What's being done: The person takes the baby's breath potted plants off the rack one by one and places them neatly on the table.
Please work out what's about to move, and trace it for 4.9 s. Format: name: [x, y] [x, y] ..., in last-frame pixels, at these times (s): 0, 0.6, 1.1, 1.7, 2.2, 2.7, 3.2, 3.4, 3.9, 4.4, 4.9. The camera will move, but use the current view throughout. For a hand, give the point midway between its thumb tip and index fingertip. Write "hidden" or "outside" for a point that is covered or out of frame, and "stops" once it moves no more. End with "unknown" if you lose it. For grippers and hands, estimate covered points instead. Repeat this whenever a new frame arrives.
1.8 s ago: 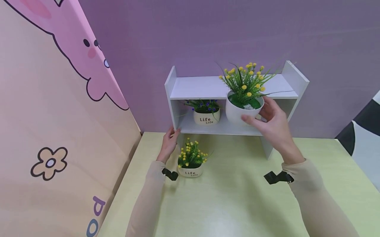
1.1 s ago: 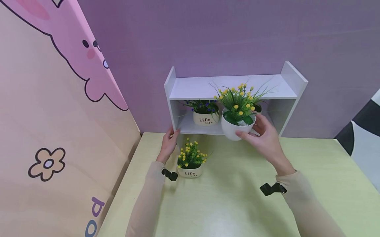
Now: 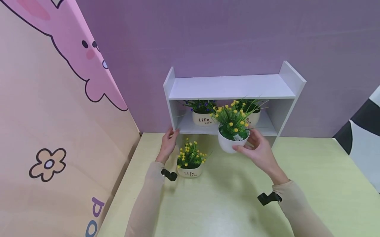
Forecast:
yellow flowers in round white pot: [233, 132] [230, 141] [228, 146] [226, 152] [223, 157] [221, 160] [220, 162] stops
right hand: [243, 136] [241, 143] [240, 148] [237, 153] [234, 157] [233, 160] [231, 164] [230, 164] [230, 163] [230, 163] [232, 160]

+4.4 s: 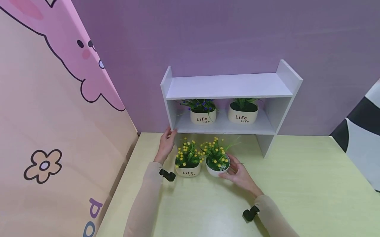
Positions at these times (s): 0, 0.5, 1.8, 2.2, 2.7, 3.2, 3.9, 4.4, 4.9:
right hand: [228, 162] [231, 160] [251, 137] [247, 127] [238, 117] [231, 114] [226, 112] [222, 110] [219, 110]

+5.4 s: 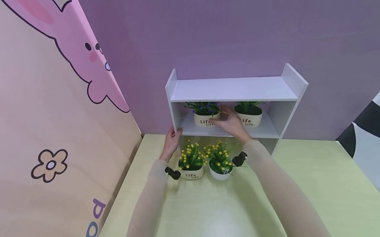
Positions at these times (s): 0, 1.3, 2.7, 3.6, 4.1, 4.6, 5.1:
purple flowers in oval cream pot: [207, 113] [207, 113] [209, 118] [212, 122] [213, 124] [214, 126] [216, 127]
right hand: [221, 112] [219, 112] [222, 117] [226, 120] [227, 123] [229, 125] [233, 126]

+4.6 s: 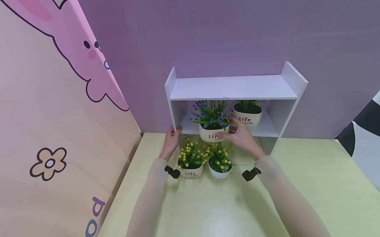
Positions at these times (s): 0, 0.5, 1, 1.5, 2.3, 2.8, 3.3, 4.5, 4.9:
purple flowers in oval cream pot: [213, 124] [215, 125] [217, 127] [218, 128] [224, 130] [227, 131] [231, 132] [245, 137] [250, 139]
right hand: [229, 124] [232, 125] [233, 126] [235, 128] [240, 130] [243, 132] [248, 133] [262, 141] [268, 143]

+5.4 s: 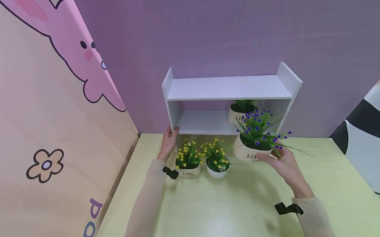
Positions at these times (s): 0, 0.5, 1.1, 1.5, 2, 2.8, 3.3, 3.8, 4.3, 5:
purple flowers in oval cream pot: [254, 140] [259, 143] [257, 148] [256, 151] [255, 153] [249, 158] [247, 160] [245, 163] stops
right hand: [270, 145] [275, 147] [273, 153] [270, 155] [268, 158] [263, 161] [260, 163] [256, 163] stops

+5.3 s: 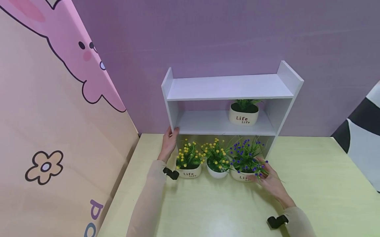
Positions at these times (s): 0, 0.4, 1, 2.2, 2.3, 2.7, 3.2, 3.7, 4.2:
right hand: [257, 164] [261, 163] [266, 159] [275, 145] [276, 143] [275, 136] [273, 128] [271, 123] [267, 119]

